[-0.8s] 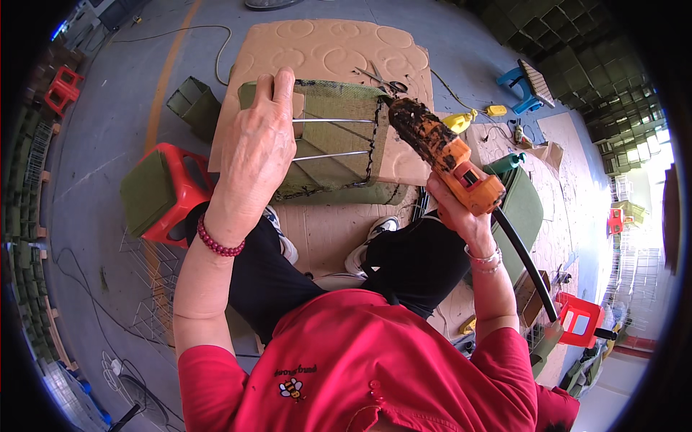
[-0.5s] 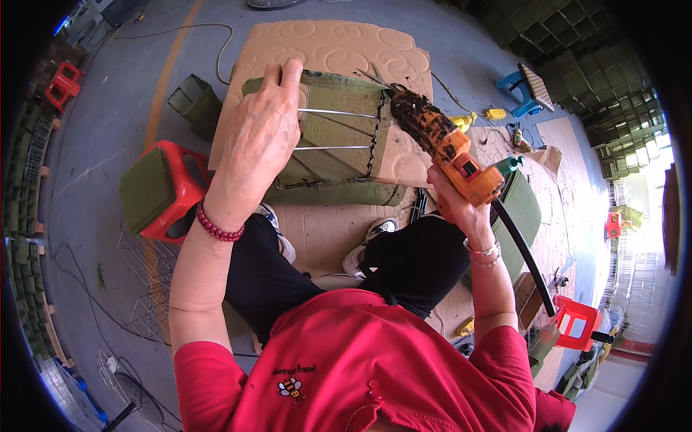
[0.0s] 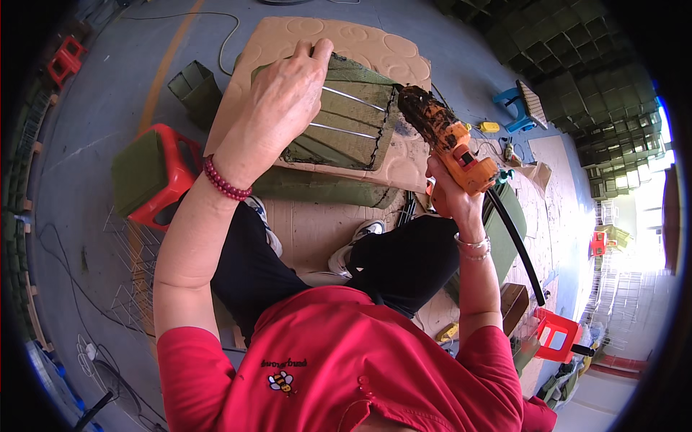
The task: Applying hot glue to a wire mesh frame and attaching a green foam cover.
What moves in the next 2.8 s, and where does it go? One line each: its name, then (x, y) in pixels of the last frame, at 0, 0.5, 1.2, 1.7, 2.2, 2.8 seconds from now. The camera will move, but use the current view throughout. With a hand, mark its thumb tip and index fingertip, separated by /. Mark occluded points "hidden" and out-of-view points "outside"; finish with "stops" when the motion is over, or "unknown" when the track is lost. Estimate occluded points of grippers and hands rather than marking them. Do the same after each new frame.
left hand: (299, 79)/(315, 51) (306, 73)/(321, 49) (315, 75)/(327, 47) (305, 75)/(322, 49) stops
right hand: (426, 164)/(431, 158) (425, 153)/(426, 148) (421, 153)/(423, 149) (426, 154)/(428, 152) (431, 174)/(433, 172) (433, 171)/(435, 167)

